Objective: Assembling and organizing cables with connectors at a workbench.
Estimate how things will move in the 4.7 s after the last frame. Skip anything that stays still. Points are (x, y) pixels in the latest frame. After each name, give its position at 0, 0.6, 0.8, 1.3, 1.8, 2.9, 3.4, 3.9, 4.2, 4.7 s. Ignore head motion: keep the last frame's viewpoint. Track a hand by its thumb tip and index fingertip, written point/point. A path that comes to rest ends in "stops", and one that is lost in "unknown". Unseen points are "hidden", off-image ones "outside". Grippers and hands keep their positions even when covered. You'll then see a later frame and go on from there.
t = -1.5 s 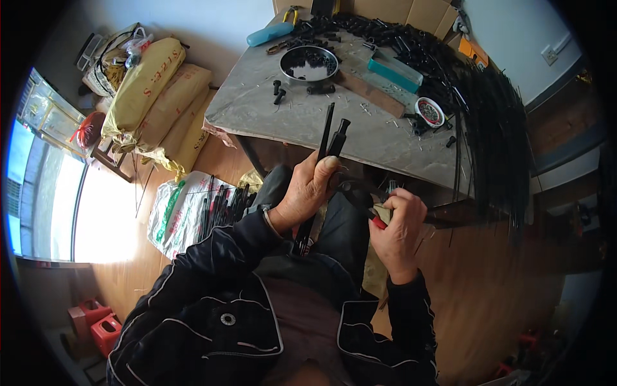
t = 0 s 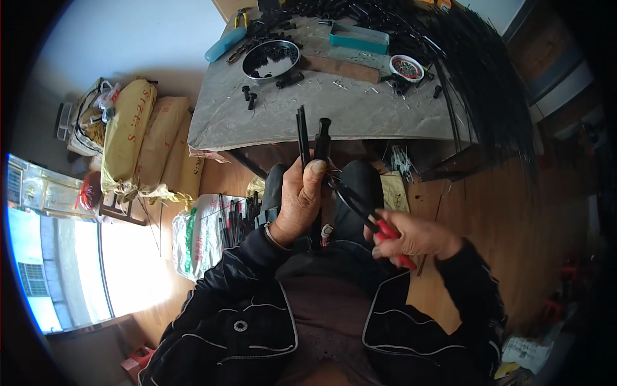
black pliers with red handles: (371, 220) (373, 204) (367, 224) (373, 227) (380, 225) (358, 160) (372, 159) (378, 176) (377, 178) (376, 185)
left hand: (318, 157)/(330, 166) (309, 163)/(323, 169) (314, 170)/(330, 176) (318, 169)/(338, 181) (322, 164)/(338, 175) (314, 164)/(335, 172) (323, 155)/(333, 171) (321, 143)/(326, 164) (329, 148)/(331, 163) (332, 149)/(333, 159)
right hand: (377, 249)/(374, 239) (381, 228)/(380, 207) (368, 247)/(361, 243) (366, 245)/(359, 255) (372, 238)/(379, 252) (327, 180)/(342, 165) (354, 181)/(363, 158) (398, 190)/(399, 177) (396, 196)/(395, 179) (386, 205)/(389, 191)

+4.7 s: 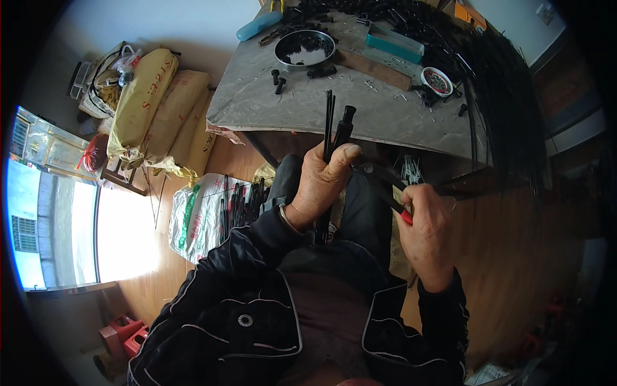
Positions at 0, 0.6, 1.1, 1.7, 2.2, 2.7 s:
black pliers with red handles: (393, 189) (381, 202) (383, 200) (373, 224) (378, 229) (383, 233)
left hand: (357, 147)/(355, 157) (346, 142)/(353, 162) (341, 138)/(350, 162) (329, 135)/(352, 163) (343, 157)/(357, 168) (353, 157)/(361, 172)
right hand: (398, 211)/(406, 197) (377, 231)/(374, 205) (386, 224)/(392, 199) (380, 240)/(374, 233) (395, 245)/(385, 246) (396, 239)/(385, 246)

